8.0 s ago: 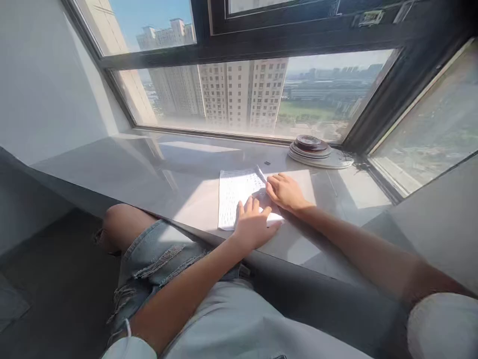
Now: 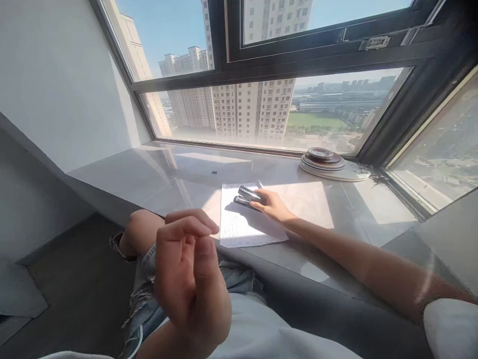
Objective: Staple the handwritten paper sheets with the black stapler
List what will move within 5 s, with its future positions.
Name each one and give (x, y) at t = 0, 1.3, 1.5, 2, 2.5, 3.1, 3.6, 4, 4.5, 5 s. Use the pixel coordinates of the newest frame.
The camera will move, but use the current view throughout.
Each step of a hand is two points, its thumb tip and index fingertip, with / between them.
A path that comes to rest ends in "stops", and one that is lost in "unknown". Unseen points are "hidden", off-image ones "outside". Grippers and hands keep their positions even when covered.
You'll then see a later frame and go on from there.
left hand: (202, 256)/(204, 247) (227, 204)/(229, 196) (238, 211)/(230, 196) (235, 214)/(227, 197) (217, 191)/(220, 186) (224, 200)/(226, 196) (226, 200)/(225, 197) (253, 211)/(253, 223) (248, 224)/(245, 229) (249, 212)/(247, 227)
right hand: (250, 202)/(248, 196) (263, 199)/(251, 195) (263, 201)/(250, 196) (259, 197)/(250, 196) (257, 202)/(248, 194) (257, 210)/(240, 208) (255, 200)/(254, 191) (252, 207)/(249, 201) (252, 225)/(234, 222) (253, 212)/(243, 211)

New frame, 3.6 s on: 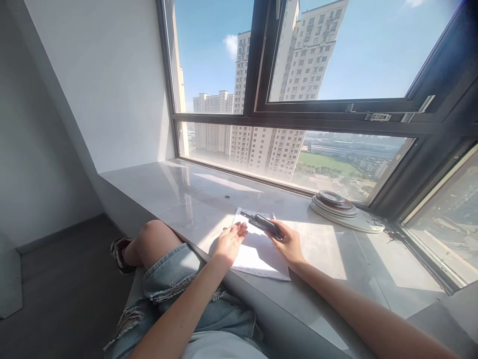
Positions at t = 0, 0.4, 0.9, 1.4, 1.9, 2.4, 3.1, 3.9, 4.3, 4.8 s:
left hand: (238, 226)/(238, 222) (265, 242)/(263, 254) (258, 254)/(255, 259) (261, 242)/(257, 258) (263, 247)/(259, 263) (237, 210)/(238, 223) (227, 202)/(232, 201) (232, 216)/(235, 218) (239, 219)/(244, 219) (240, 222)/(244, 223)
right hand: (267, 231)/(266, 222) (262, 238)/(260, 231) (262, 256)/(247, 248) (265, 243)/(255, 240) (291, 223)/(285, 220) (295, 224)/(289, 222) (290, 223)/(285, 220) (281, 216)/(276, 217) (263, 237)/(259, 225) (262, 237)/(259, 226)

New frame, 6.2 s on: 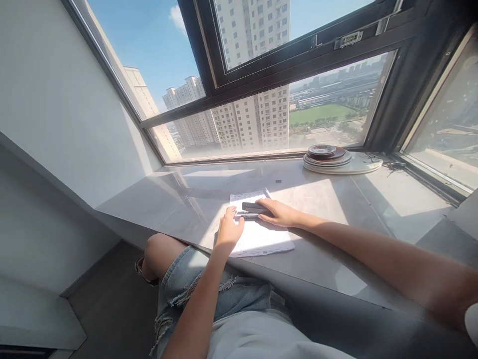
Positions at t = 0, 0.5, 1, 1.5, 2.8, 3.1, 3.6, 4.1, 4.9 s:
handwritten paper sheets: (258, 228) (258, 228) (258, 226) (254, 221) (240, 216) (243, 217) (247, 214) stops
black stapler: (255, 211) (255, 211) (261, 210) (280, 196) (271, 205) stops
left hand: (241, 218)/(239, 207) (241, 216)/(239, 202) (238, 217)/(239, 209) (234, 217)/(234, 210) (262, 226)/(270, 216) (265, 228)/(273, 220) (270, 228)/(276, 218) (272, 225)/(276, 213) (273, 225)/(276, 210)
right hand: (259, 216)/(254, 208) (259, 215)/(256, 209) (266, 216)/(260, 206) (286, 199)/(278, 194) (273, 208)/(268, 204) (270, 197)/(271, 205) (267, 196)/(278, 205) (268, 195)/(264, 197) (267, 199)/(268, 204)

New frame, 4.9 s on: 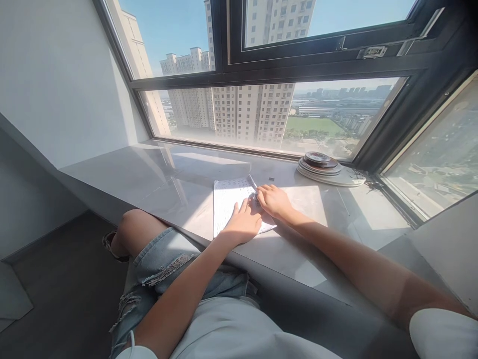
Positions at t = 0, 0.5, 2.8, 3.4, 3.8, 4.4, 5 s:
handwritten paper sheets: (237, 203) (236, 203) (271, 211) stops
black stapler: (261, 199) (267, 200) (273, 199) stops
left hand: (260, 219)/(266, 206) (259, 220)/(262, 205) (210, 205)/(210, 199) stops
right hand: (259, 193)/(258, 198) (255, 197)/(258, 199) (272, 199)/(276, 196) (282, 201)/(272, 192) (279, 196)/(273, 194) (281, 193)/(279, 196) (273, 190)/(269, 183)

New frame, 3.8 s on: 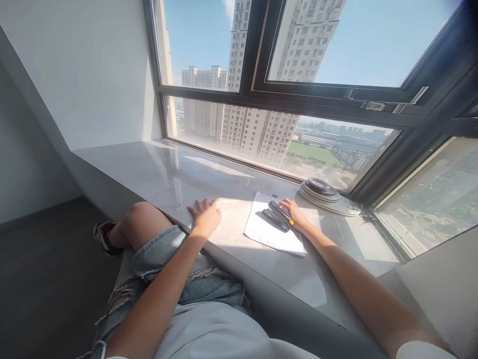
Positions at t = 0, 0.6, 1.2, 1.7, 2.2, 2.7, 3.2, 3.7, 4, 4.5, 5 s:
handwritten paper sheets: (273, 225) (271, 226) (269, 226) (252, 215) (219, 206) (233, 215) (251, 223) (227, 217) (238, 221) (248, 227) (252, 226)
black stapler: (278, 216) (277, 217) (275, 217) (256, 205) (219, 198) (238, 206) (255, 213) (230, 208) (242, 212) (249, 215) (252, 211)
left hand: (217, 210)/(215, 204) (216, 210)/(216, 203) (216, 210)/(216, 204) (214, 209)/(213, 203) (207, 204)/(202, 200) (206, 200)/(205, 200) (216, 211)/(216, 206) (206, 199)/(208, 201) (210, 206)/(212, 206) (242, 223)/(238, 211) (243, 223)/(239, 210)
right hand: (281, 213)/(276, 210) (284, 210)/(281, 213) (276, 206)/(272, 199) (253, 200)/(255, 192) (215, 192)/(216, 183) (236, 199)/(237, 191) (252, 203)/(251, 196) (229, 196)/(230, 192) (238, 202)/(238, 195) (251, 199)/(247, 196) (258, 216)/(255, 209)

